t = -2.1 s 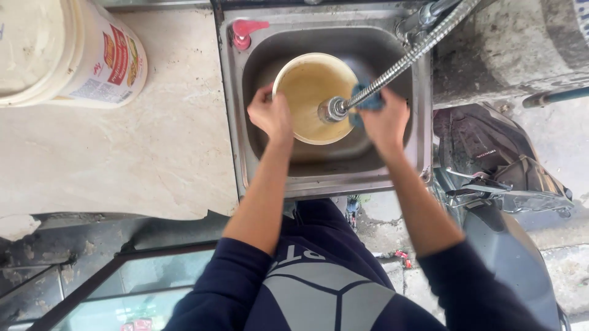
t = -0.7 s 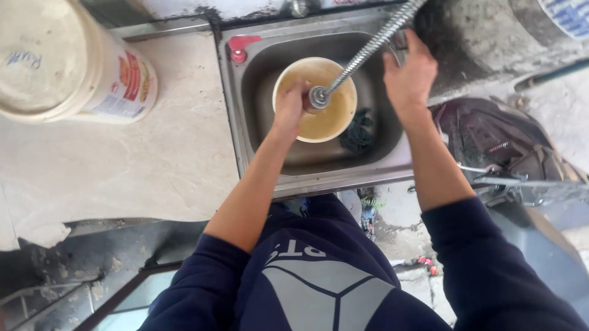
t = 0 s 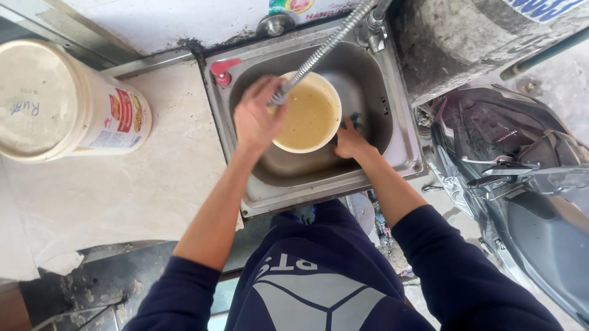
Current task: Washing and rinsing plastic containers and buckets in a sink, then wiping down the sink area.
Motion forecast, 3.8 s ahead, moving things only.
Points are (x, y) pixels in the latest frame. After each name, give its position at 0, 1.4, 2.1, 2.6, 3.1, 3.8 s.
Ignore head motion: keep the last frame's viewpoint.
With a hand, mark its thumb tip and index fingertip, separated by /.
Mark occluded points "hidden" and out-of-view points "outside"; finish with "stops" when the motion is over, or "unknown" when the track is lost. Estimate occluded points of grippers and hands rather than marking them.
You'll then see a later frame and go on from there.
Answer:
small cream plastic bucket: (304, 112) (299, 113) (289, 118) stops
blue cleaning cloth: (350, 129) (307, 109) (314, 103) (341, 70) (334, 83) (255, 88)
chrome faucet spray head on flexible hose: (274, 99) (270, 87) (270, 83) (296, 64) (300, 70) (302, 85)
left hand: (286, 100)/(283, 79) (268, 104)/(267, 130) (289, 100)/(260, 72) (314, 51)/(297, 72) (325, 60)/(315, 71) (297, 78)/(290, 55)
right hand: (336, 151)/(334, 123) (304, 107)/(313, 94) (330, 70)/(322, 83) (373, 35)/(372, 22) (358, 46)/(369, 27) (287, 65)/(293, 84)

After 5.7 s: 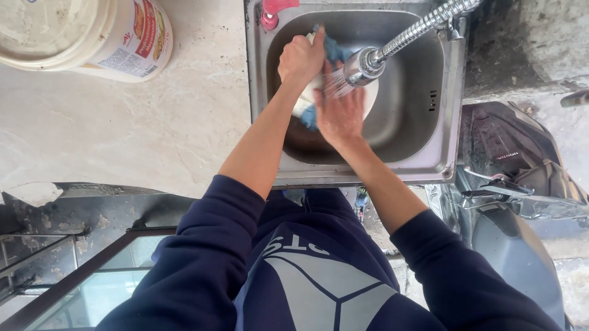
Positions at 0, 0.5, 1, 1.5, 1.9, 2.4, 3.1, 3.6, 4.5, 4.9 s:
small cream plastic bucket: (336, 85) (332, 87) (336, 87) (337, 88) (346, 108) (351, 101) (352, 98) (349, 99) (331, 79) (341, 91)
blue cleaning cloth: (322, 78) (329, 54) (335, 90) (335, 63) (398, 92) (354, 72) (354, 72) (405, 101) (373, 88) (319, 114)
left hand: (322, 25)/(311, 56) (317, 39)/(311, 70) (315, 38)/(314, 70) (318, 51)/(301, 85) (318, 63)/(304, 91) (317, 81)/(303, 94) (309, 79)/(305, 96) (302, 83)/(307, 99) (337, 118)/(327, 104) (311, 77)/(309, 63)
right hand: (324, 83)/(339, 59) (311, 86)/(328, 54) (337, 74)/(360, 56) (329, 83)/(336, 66) (426, 70)/(420, 78) (346, 101)/(335, 77) (335, 97)/(332, 74) (395, 97)/(405, 93) (352, 98)/(363, 65) (317, 89)/(310, 97)

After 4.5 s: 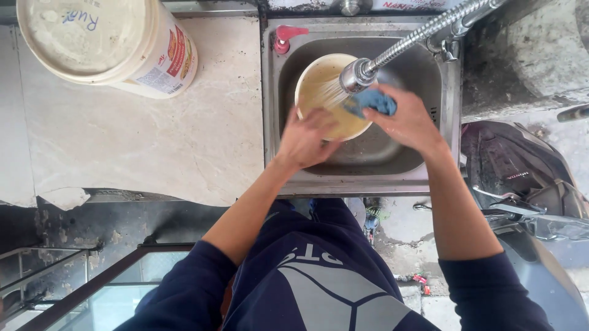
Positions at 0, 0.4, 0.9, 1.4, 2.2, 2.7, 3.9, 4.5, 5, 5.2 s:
small cream plastic bucket: (336, 97) (346, 109) (334, 103) (333, 105) (334, 105) (342, 106) (340, 104) (362, 114) stops
blue cleaning cloth: (373, 102) (324, 129) (335, 119) (314, 141) (344, 117) (333, 130) (337, 124) stops
chrome faucet spray head on flexible hose: (358, 75) (358, 75) (358, 75) (358, 75) (358, 75) (358, 75) (358, 75) (362, 47) (319, 9) (314, 12)
left hand: (342, 132)/(333, 119) (317, 96)/(316, 83) (332, 89)/(330, 81) (298, 100)/(301, 83) (313, 91)/(319, 77) (314, 86)/(314, 69) (304, 98)/(312, 78) (406, 35)/(376, 52) (359, 41)/(319, 10) (322, 102)/(310, 88)
right hand: (355, 112)/(364, 84) (323, 106)/(317, 114) (321, 142)/(318, 138) (310, 145)/(306, 139) (331, 136)/(330, 134) (330, 125)/(329, 117) (386, 98)/(393, 74) (461, 57)/(486, 44) (387, 115)/(390, 97) (377, 112)/(377, 99)

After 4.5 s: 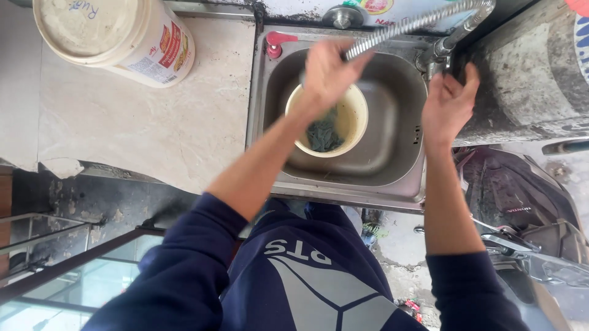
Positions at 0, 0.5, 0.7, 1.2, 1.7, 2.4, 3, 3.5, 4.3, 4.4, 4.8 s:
small cream plastic bucket: (328, 120) (331, 118) (321, 118) (313, 130) (331, 125) (344, 133) (331, 132) (334, 138) (344, 136) (341, 136) (347, 135)
blue cleaning cloth: (323, 132) (323, 132) (323, 132) (314, 141) (303, 150) (336, 153) (345, 124) (358, 156) (363, 142) (338, 165) (337, 164)
chrome faucet spray head on flexible hose: (339, 57) (300, 18) (296, 23) stops
left hand: (372, 48)/(342, 62) (325, 50)/(286, 17) (302, 106)/(293, 93) (307, 116)/(313, 108) (327, 109)/(329, 106) (330, 124)/(336, 102) (310, 126)/(326, 113) (320, 123)/(336, 117) (343, 113)/(356, 111) (338, 115)/(346, 110) (334, 114)/(352, 112)
right hand: (436, 76)/(461, 65) (364, 126)/(370, 109) (352, 121)/(352, 109) (299, 137)/(306, 120) (303, 156)/(299, 154) (331, 167)/(328, 155) (347, 146)/(347, 137) (363, 163)/(349, 153) (359, 167)/(363, 163) (339, 171)/(339, 178) (323, 152)/(321, 155)

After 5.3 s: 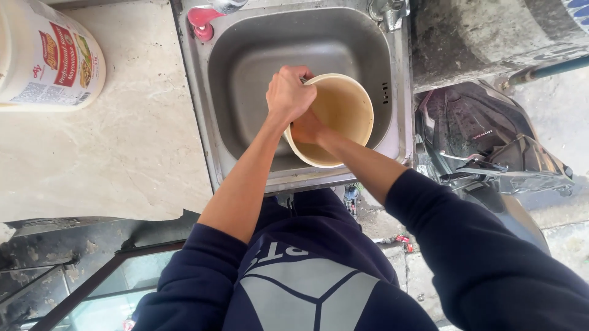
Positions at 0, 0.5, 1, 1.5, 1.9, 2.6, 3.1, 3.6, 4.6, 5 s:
small cream plastic bucket: (329, 120) (333, 119) (336, 119) (334, 118) (333, 121) (328, 115) (335, 124) (332, 122) (285, 95) (281, 87)
blue cleaning cloth: (315, 141) (313, 140) (337, 148) (361, 107) (315, 116) (297, 113) (325, 104) (335, 94) (366, 67) (352, 89)
left hand: (305, 94)/(314, 90) (305, 96)/(328, 85) (314, 93)/(317, 89) (327, 63)/(320, 85) (327, 75)/(316, 91) (306, 74)/(303, 88) (331, 79)/(322, 92) (315, 78)/(310, 92) (255, 93)/(235, 75) (301, 130)/(287, 132)
right hand: (293, 121)/(293, 114) (318, 148)/(306, 142) (335, 147)/(326, 144) (370, 108)/(359, 104) (313, 143)/(308, 138) (290, 108)/(286, 109) (337, 128)/(337, 125) (311, 138)/(315, 134) (357, 49)/(356, 41) (346, 55)/(345, 80)

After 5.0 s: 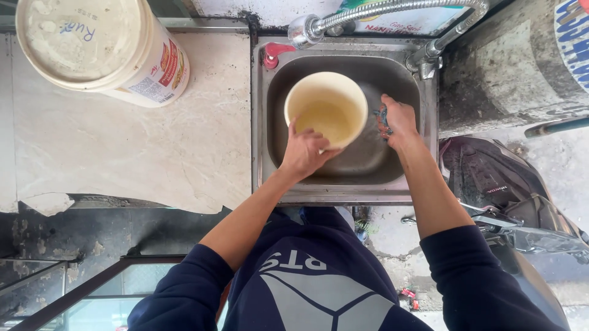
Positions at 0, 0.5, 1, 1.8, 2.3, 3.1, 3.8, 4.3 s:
small cream plastic bucket: (326, 110) (349, 138) (334, 117) (331, 111) (331, 111) (341, 125) (341, 117) (345, 123)
blue cleaning cloth: (384, 121) (403, 108) (417, 107) (249, 76) (206, 80) (224, 85) stops
chrome faucet spray head on flexible hose: (306, 31) (306, 31) (306, 31) (304, 31) (350, 111) (332, 120) (347, 115) (342, 94)
left hand: (338, 148)/(324, 148) (304, 109)/(308, 127) (343, 125)/(331, 126) (251, 75)/(247, 64) (264, 79)/(249, 62) (319, 110)/(313, 113) (310, 103)/(309, 98) (323, 119)/(319, 115)
right hand: (384, 92)/(382, 111) (403, 85)/(394, 104) (419, 84)/(411, 89) (314, 20)/(341, 30) (403, 93)/(424, 71) (336, 114)/(335, 104) (353, 107)/(351, 101) (350, 95)/(348, 88)

